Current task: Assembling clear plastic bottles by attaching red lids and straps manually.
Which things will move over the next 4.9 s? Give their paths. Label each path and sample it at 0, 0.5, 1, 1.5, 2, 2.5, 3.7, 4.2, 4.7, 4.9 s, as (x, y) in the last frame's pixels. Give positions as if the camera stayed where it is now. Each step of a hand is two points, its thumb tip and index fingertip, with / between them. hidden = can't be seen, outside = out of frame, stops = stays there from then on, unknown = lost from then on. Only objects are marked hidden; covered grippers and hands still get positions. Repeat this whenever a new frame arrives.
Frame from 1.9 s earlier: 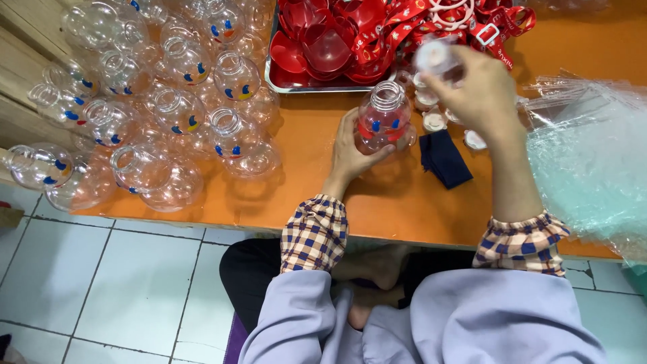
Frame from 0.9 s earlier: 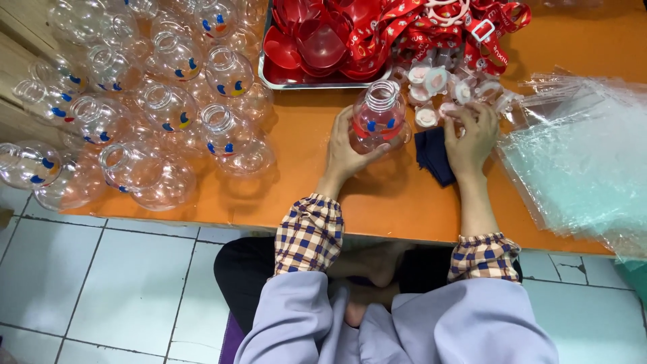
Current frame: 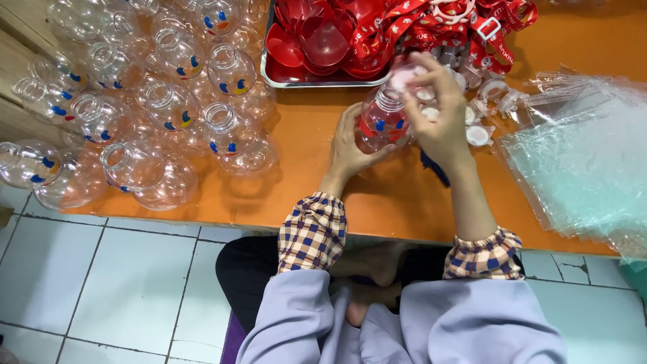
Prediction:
white and clear bottle cap: (404, 79) (396, 88) (388, 90) (392, 90) (395, 91) (393, 89) (393, 88) (395, 89) (394, 89) (389, 84)
right hand: (406, 95)/(408, 88) (387, 102)/(384, 82) (372, 96)/(391, 84) (373, 89)/(402, 79) (379, 99)/(400, 83) (381, 102)/(398, 76) (383, 99)/(402, 58) (380, 95)/(413, 68) (388, 106)/(417, 72) (428, 115)/(432, 102)

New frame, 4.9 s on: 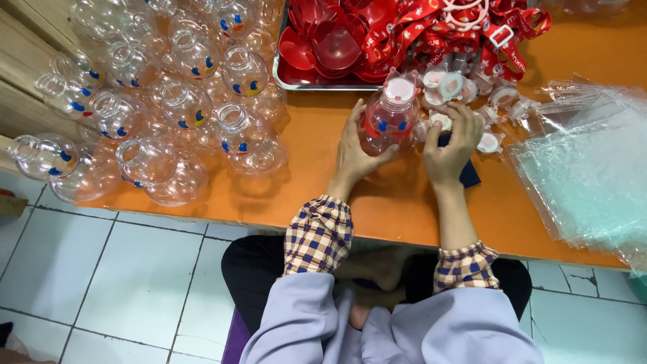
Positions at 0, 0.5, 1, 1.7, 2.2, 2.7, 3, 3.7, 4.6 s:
clear snowman bottle with red scarf: (388, 119) (377, 116) (380, 119) (387, 120) (388, 120) (379, 107) (368, 103) stops
white and clear bottle cap: (399, 90) (384, 85) (387, 87) (400, 86) (404, 89) (386, 75) (373, 70) stops
small clear flip cap: (422, 129) (416, 128) (468, 111) hidden hidden hidden hidden hidden hidden
left hand: (398, 150)/(366, 105) (390, 143)/(356, 108) (392, 145)/(360, 108) (398, 149)/(374, 106) (397, 149)/(372, 109) (389, 136)/(358, 102) (372, 126)/(342, 96) (406, 163)/(405, 150) (404, 160)/(401, 151)
right hand: (438, 121)/(442, 108) (415, 140)/(420, 117) (464, 131)/(475, 105) (383, 99)/(403, 57) (385, 98)/(409, 66) (405, 120)/(412, 101) (407, 118)/(408, 107) (457, 40)/(466, 9) (463, 24)/(463, 23)

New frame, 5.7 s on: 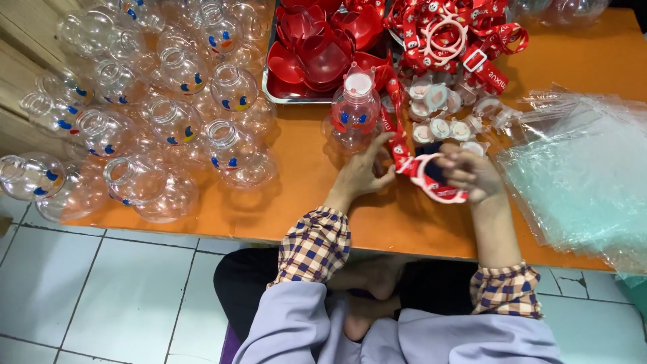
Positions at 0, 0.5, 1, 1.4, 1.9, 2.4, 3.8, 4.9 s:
red strap with pale ring and buckle: (412, 165) (403, 154) (403, 157) (405, 156) (412, 154) (407, 164) (400, 171) (405, 178)
left hand: (396, 171)/(394, 138) (395, 171)/(391, 166) (398, 180)/(405, 161) (401, 179)/(402, 164) (402, 183)/(395, 176) (395, 179)/(396, 174) (385, 174)/(371, 157) (297, 158)/(302, 148)
right hand: (450, 156)/(456, 158) (405, 148)/(420, 141) (397, 92)/(401, 85) (406, 66)/(401, 62) (447, 143)/(447, 135) (396, 193)/(410, 165) (429, 176)/(425, 161) (500, 168)/(499, 179)

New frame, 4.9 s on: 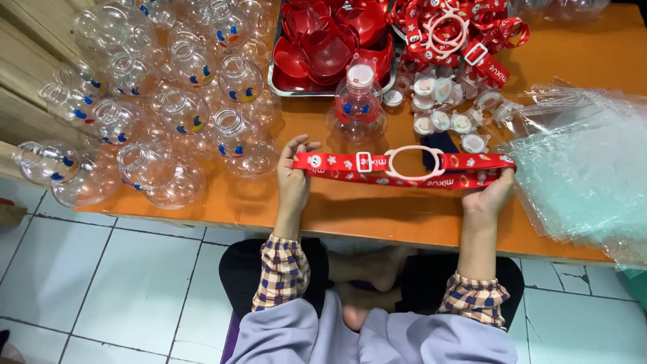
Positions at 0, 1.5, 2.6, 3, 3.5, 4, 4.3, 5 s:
red strap with pale ring and buckle: (406, 168) (399, 180) (411, 180) stops
left hand: (301, 148)/(306, 137) (326, 187)/(328, 159) (346, 178)/(343, 172) (346, 177)/(340, 177) (342, 173)/(338, 172) (351, 179)/(342, 174) (349, 178)/(340, 177) (346, 177)/(341, 181)
right hand: (500, 159)/(499, 170) (470, 190)/(470, 167) (351, 186)/(353, 167) (350, 187)/(351, 167) (356, 183)/(357, 165) (357, 186)/(358, 167) (357, 186)/(358, 167) (353, 190)/(352, 170)

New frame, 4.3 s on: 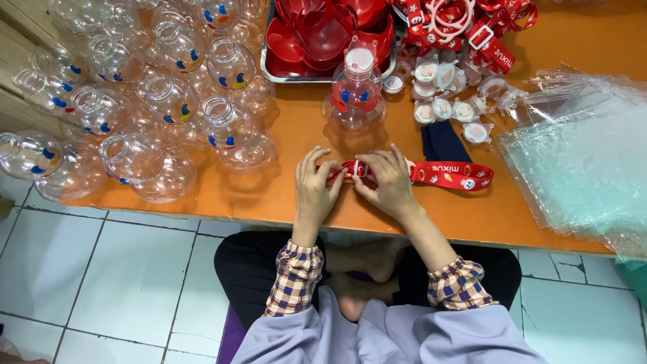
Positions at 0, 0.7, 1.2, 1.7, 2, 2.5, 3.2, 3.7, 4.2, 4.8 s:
red strap with pale ring and buckle: (412, 173) (411, 172) (415, 172) (413, 173) (414, 173) (413, 174) (410, 175) (386, 175) (401, 176) (415, 154)
left hand: (347, 170)/(338, 169) (344, 169)/(339, 173) (345, 170)/(337, 175) (343, 169)/(337, 173) (342, 175)/(349, 157) (356, 176)/(359, 161) (348, 174)/(354, 177) (344, 180)/(352, 182) (332, 171)/(334, 171) (333, 163)/(321, 148)
right hand: (355, 178)/(357, 158) (351, 182)/(350, 162) (357, 179)/(357, 163) (354, 183)/(355, 161) (354, 179)/(356, 158) (355, 182)/(358, 156) (361, 179)/(357, 158) (367, 190)/(373, 147) (429, 179)/(422, 153) (508, 163)/(496, 141)

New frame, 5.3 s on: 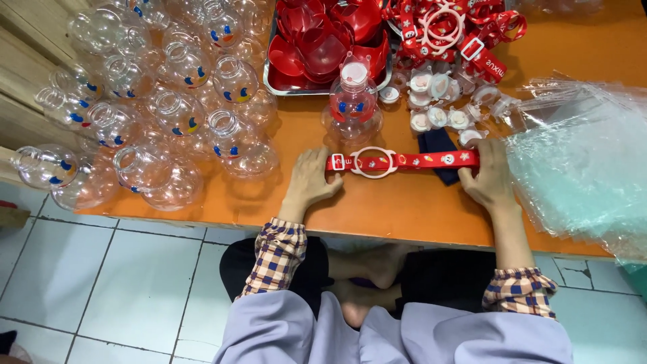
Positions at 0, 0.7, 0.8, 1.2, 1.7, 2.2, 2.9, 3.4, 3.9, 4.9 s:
clear snowman bottle with red scarf: (352, 105) (352, 105) (360, 102) (399, 150) (390, 155) stops
white and clear bottle cap: (354, 73) (354, 73) (368, 68) (422, 116) (400, 125) stops
red strap with pale ring and buckle: (400, 162) (406, 162) (410, 161) (363, 141) (425, 146) (424, 137) (419, 120) (419, 114) (414, 103) (416, 143)
left hand: (337, 180)/(329, 160) (347, 169)/(339, 153) (346, 169)/(340, 151) (348, 148)/(340, 133) (354, 139)/(353, 114) (369, 101)/(370, 95) (407, 73)/(402, 66) (405, 79)/(397, 79) (400, 79)/(395, 76) (371, 141)/(367, 104)
right hand: (466, 166)/(468, 147) (335, 139)/(373, 91) (342, 139)/(379, 92) (386, 186)/(418, 135) (375, 187)/(415, 134) (377, 187)/(417, 135) (379, 188)/(418, 140) (405, 180)/(431, 142) (424, 90)/(410, 83) (447, 145)/(432, 126)

